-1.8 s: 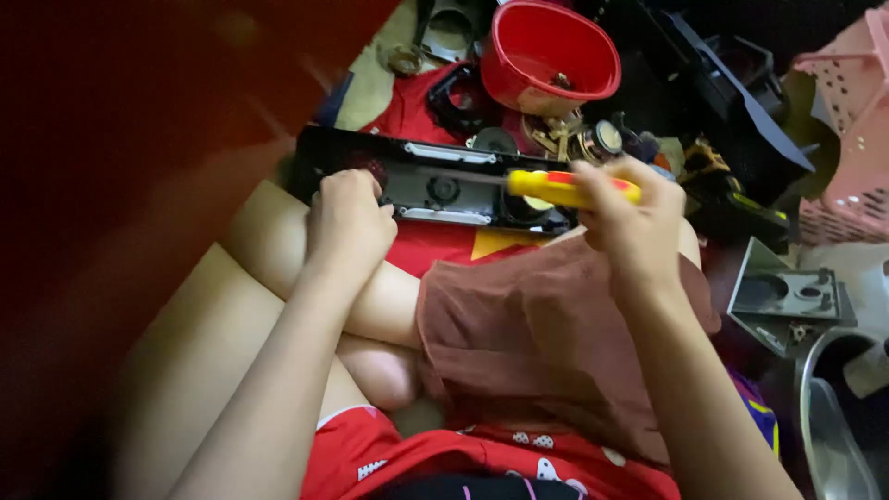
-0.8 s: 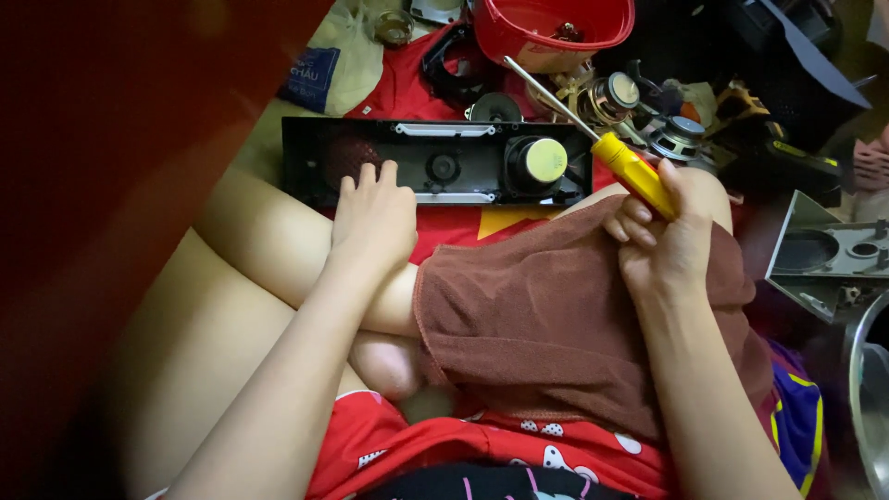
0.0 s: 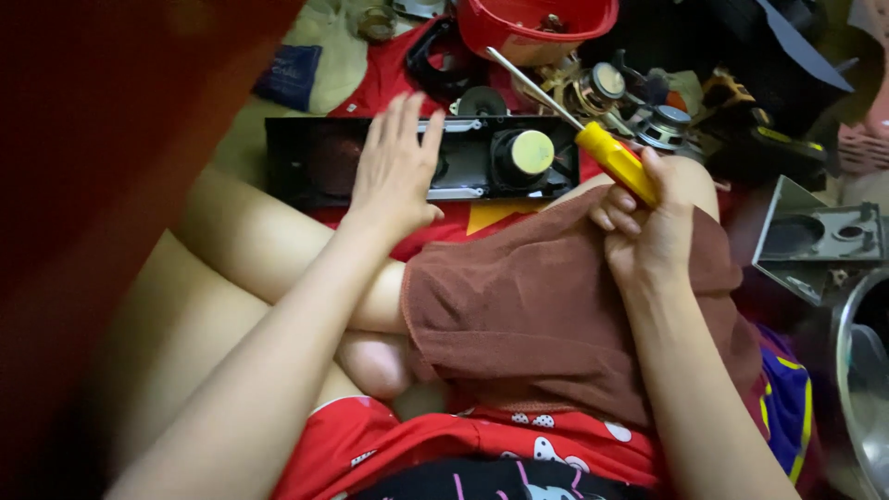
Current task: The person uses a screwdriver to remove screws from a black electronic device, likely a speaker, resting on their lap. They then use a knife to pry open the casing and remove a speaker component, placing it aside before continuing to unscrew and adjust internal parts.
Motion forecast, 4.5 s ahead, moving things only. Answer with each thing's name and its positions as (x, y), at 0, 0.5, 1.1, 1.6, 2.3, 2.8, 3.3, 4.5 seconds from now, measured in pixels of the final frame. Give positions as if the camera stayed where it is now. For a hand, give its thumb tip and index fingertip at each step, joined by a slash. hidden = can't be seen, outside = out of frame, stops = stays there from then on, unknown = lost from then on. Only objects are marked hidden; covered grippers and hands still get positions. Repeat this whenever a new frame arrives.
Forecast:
long black speaker casing: (428, 161) (428, 161) (415, 158) (417, 160) (381, 159) (376, 160) (375, 162) (382, 166)
left hand: (439, 211)/(435, 110) (401, 202)/(400, 70) (350, 176)/(358, 169) (350, 169)/(357, 176) (311, 152)/(318, 161) (326, 164)/(330, 166) (328, 166)/(329, 169) (438, 196)/(441, 204)

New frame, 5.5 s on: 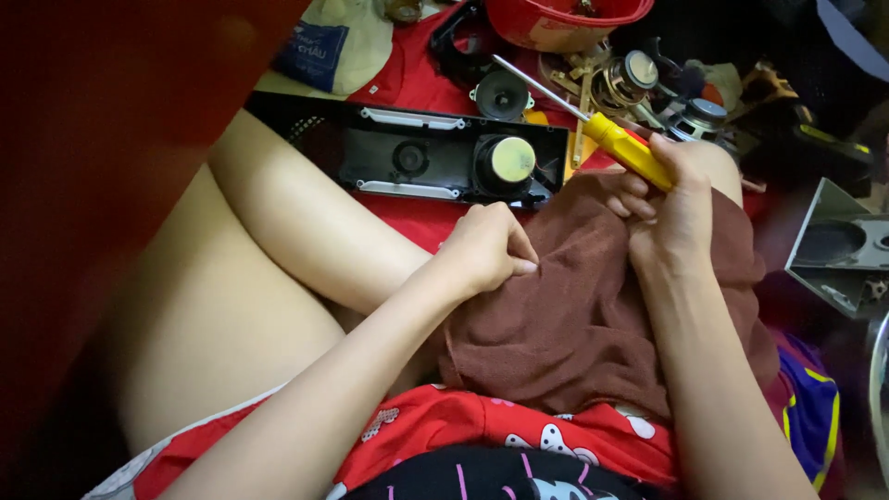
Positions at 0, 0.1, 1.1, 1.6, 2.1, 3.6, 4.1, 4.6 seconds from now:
yellow-handled screwdriver: (599, 128) (599, 128) (593, 146) (589, 143) (590, 145) (595, 149) stops
left hand: (534, 271)/(538, 264) (535, 271)/(541, 261) (463, 179)/(465, 175) (403, 175)/(402, 170) (451, 186)/(455, 168) (441, 184)/(446, 186) (450, 199)/(447, 189) (440, 195)/(449, 190)
right hand: (660, 125)/(635, 145) (660, 125)/(634, 146) (662, 147)/(637, 150) (659, 141)/(652, 153) (659, 143)/(646, 151) (664, 146)/(647, 157) (664, 147)/(649, 155) (658, 149)/(648, 157)

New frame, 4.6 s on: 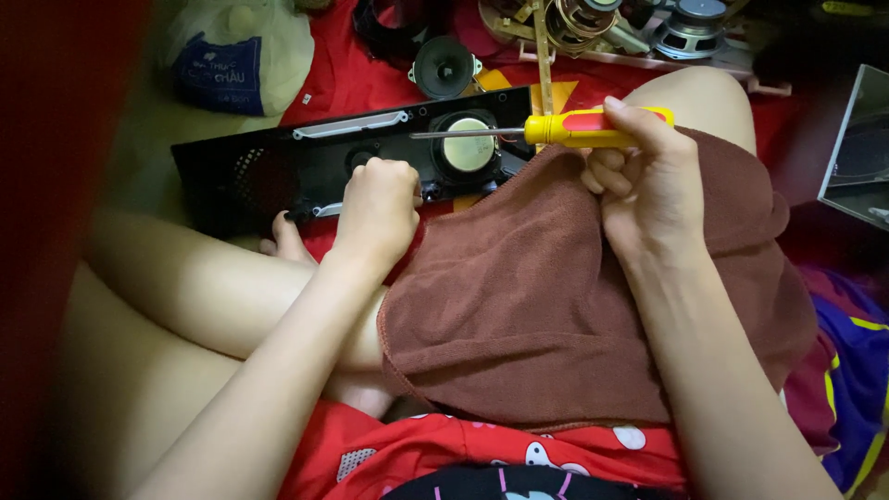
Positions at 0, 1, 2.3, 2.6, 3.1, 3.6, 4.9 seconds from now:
left hand: (403, 201)/(412, 193) (404, 188)/(408, 183) (393, 169)/(394, 173) (367, 185)/(375, 177) (373, 177)/(380, 177) (368, 190)/(369, 182) (399, 197)/(407, 183)
right hand: (620, 105)/(611, 117) (620, 104)/(607, 116) (620, 104)/(607, 120) (620, 90)/(625, 115) (612, 88)/(623, 115) (612, 91)/(619, 115) (619, 103)/(612, 120)

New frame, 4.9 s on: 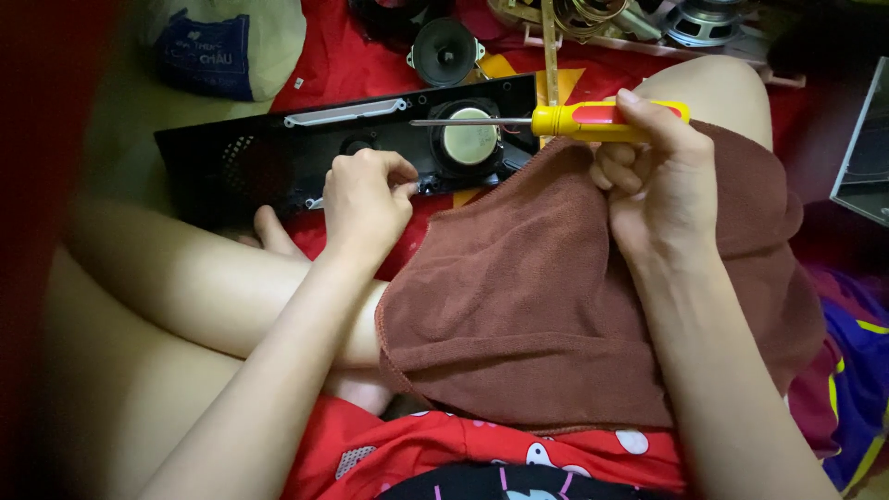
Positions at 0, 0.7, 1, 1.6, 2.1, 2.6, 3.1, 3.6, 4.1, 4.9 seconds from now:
yellow-handled screwdriver: (547, 121) (553, 125) (559, 113) (563, 111) (561, 115) (567, 117) stops
left hand: (401, 190)/(410, 177) (401, 197)/(407, 180) (397, 185)/(403, 181) (274, 160)/(283, 153) (286, 139)/(295, 144) (323, 155)/(328, 159) (331, 157)/(331, 162) (327, 170)/(336, 159) (324, 187)/(332, 159) (446, 256)/(467, 260)
right hand: (633, 99)/(625, 117) (637, 102)/(622, 116) (648, 87)/(636, 112) (647, 83)/(647, 112) (650, 85)/(646, 111) (653, 86)/(657, 118) (659, 84)/(661, 121) (656, 85)/(658, 118) (656, 84)/(661, 117) (660, 79)/(656, 111)

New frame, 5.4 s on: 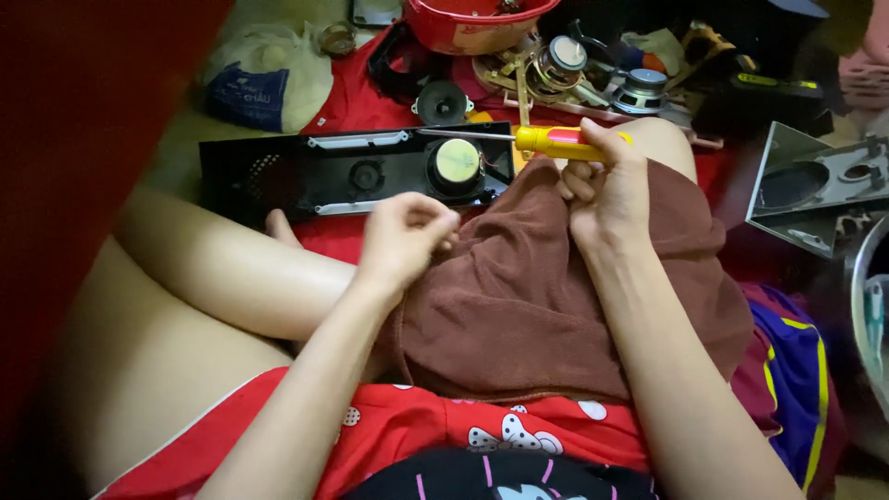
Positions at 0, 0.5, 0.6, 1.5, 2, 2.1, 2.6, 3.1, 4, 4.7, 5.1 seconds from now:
yellow-handled screwdriver: (528, 137) (532, 140) (533, 141) (514, 144) (506, 134) (505, 133) (508, 135) (510, 136) (511, 134) (512, 138) (510, 144)
left hand: (453, 219)/(451, 215) (398, 172)/(413, 183) (406, 179)/(411, 182) (380, 203)/(376, 197) (383, 209)/(386, 203) (380, 212)/(387, 206) (387, 212)/(390, 199) (387, 211)/(386, 202) (400, 237)/(398, 229) (412, 232)/(411, 233) (407, 236)/(416, 240)
right hand: (591, 112)/(596, 140) (597, 113)/(603, 139) (594, 114)/(601, 141) (575, 118)/(577, 144) (569, 121)/(562, 132) (570, 122)/(564, 130) (572, 125)/(568, 135) (574, 124)/(565, 137) (575, 122)/(568, 134) (577, 127)/(571, 138) (571, 121)/(565, 143)

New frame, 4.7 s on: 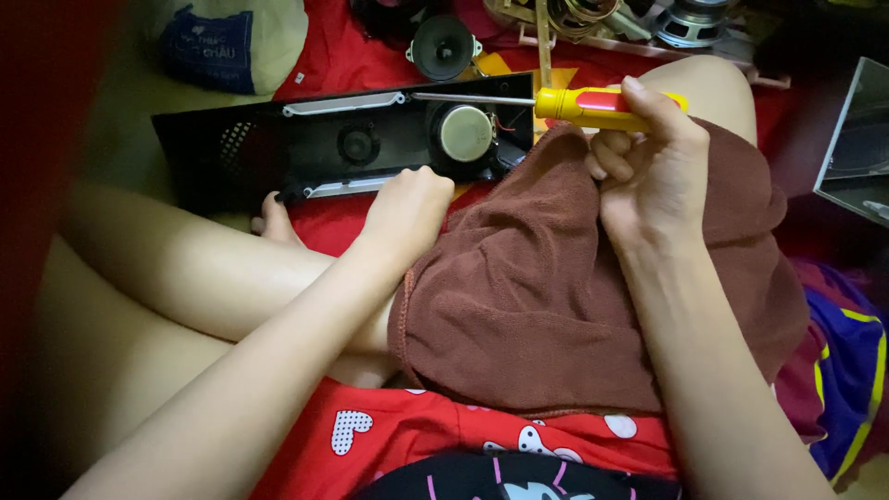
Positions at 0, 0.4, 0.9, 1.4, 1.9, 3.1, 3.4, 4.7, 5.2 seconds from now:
yellow-handled screwdriver: (550, 103) (547, 110) (521, 108) (504, 106) (505, 102) (510, 106) (511, 106) (512, 107) (521, 101)
left hand: (431, 204)/(430, 204) (425, 209)/(435, 213) (396, 197)/(395, 190) (363, 179)/(360, 170) (362, 192)/(371, 170) (357, 180)/(367, 171) (371, 203)/(372, 180) (380, 204)/(382, 175) (382, 204)/(377, 182)
right hand: (639, 88)/(629, 103) (632, 80)/(620, 106) (545, 103)/(561, 91) (540, 96)/(550, 90) (545, 98)/(550, 91) (545, 107)/(549, 95) (548, 105)/(551, 94) (550, 106)/(555, 94) (592, 89)/(592, 81)

